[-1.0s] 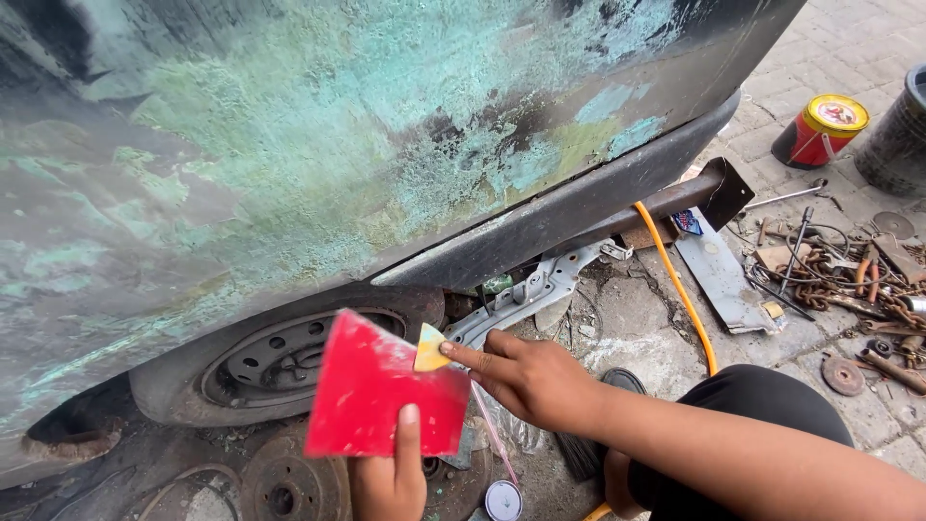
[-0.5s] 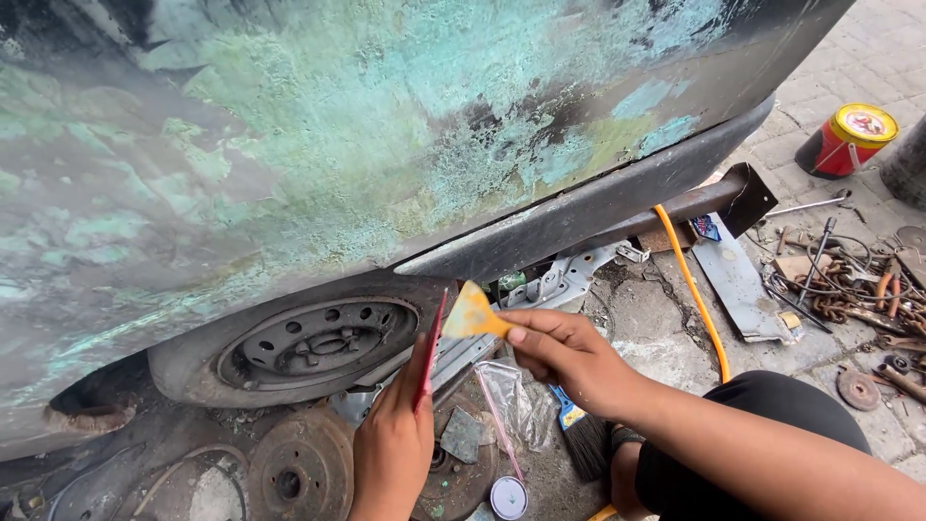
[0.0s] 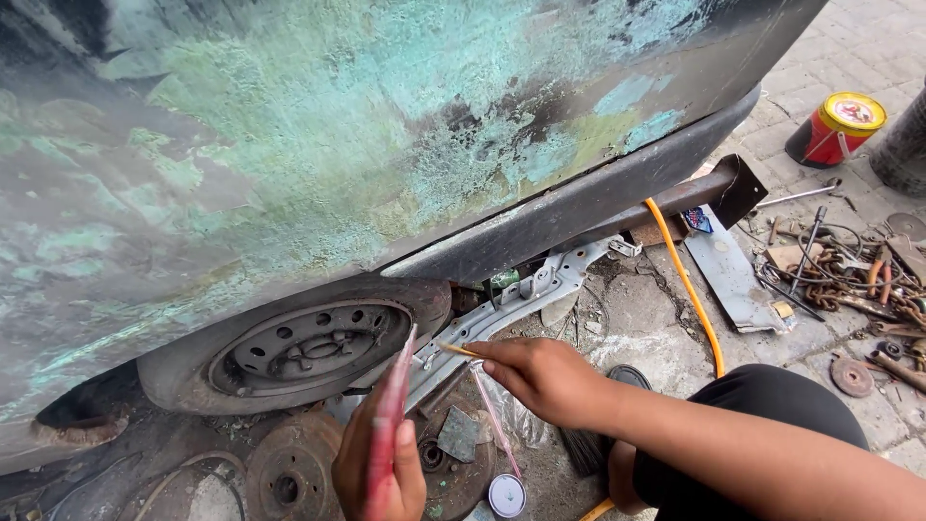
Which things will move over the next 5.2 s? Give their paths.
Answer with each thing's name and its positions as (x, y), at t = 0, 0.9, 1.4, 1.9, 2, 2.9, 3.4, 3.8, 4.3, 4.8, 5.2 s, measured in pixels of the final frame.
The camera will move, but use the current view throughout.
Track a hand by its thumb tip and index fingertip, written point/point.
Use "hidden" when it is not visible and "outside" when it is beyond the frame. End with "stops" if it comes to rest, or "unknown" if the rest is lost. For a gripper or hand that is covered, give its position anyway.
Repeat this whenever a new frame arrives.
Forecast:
red plastic putty spreader: (388, 427) (456, 409) (393, 373) (430, 354) (417, 354) (390, 373) (404, 372) (438, 354) (453, 362) (447, 361) (432, 366)
small yellow plastic scraper: (462, 350) (433, 336) (434, 356) (466, 320) (478, 301) (459, 383) (439, 351) (482, 300) (478, 350) (608, 130) (579, 137)
left hand: (404, 424)/(405, 365) (421, 416)/(442, 377) (409, 398)/(416, 411) (425, 397)/(421, 349) (425, 395)/(425, 404) (415, 408)/(413, 408) (424, 403)/(431, 424) (432, 397)/(424, 344) (446, 411)/(426, 346) (449, 398)/(443, 378) (444, 402)/(439, 398)
right hand: (485, 371)/(466, 347) (479, 375)/(470, 390) (483, 381)/(448, 352) (507, 338)/(479, 331) (513, 321)/(487, 302) (495, 388)/(467, 373) (486, 372)/(452, 348) (519, 316)/(488, 303) (493, 357)/(466, 350) (591, 181)/(622, 126) (566, 191)/(595, 134)

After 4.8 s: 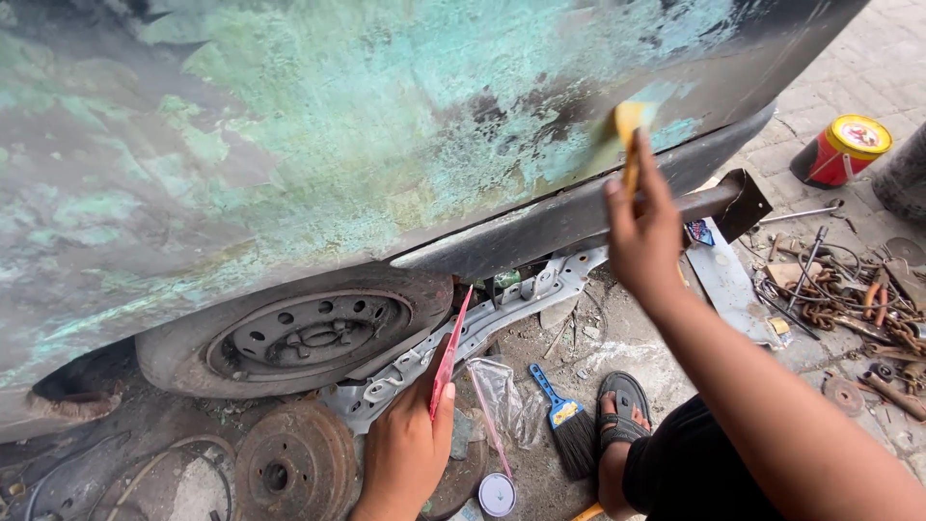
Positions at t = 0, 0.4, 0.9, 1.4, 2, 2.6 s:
red plastic putty spreader: (450, 355) (434, 359) (446, 352) (373, 375) (418, 355) (435, 346)
small yellow plastic scraper: (629, 135) (601, 139) (476, 343) (435, 351) (450, 328) (478, 306)
left hand: (450, 391)/(445, 371) (445, 396)/(439, 391) (443, 392)/(436, 333) (410, 402)/(388, 379) (429, 393)/(423, 392) (432, 388)/(425, 334)
right hand: (609, 184)/(643, 132) (584, 192)/(616, 138) (491, 347)/(463, 345) (477, 382)/(449, 349) (494, 361)/(467, 326) (523, 325)/(489, 307)

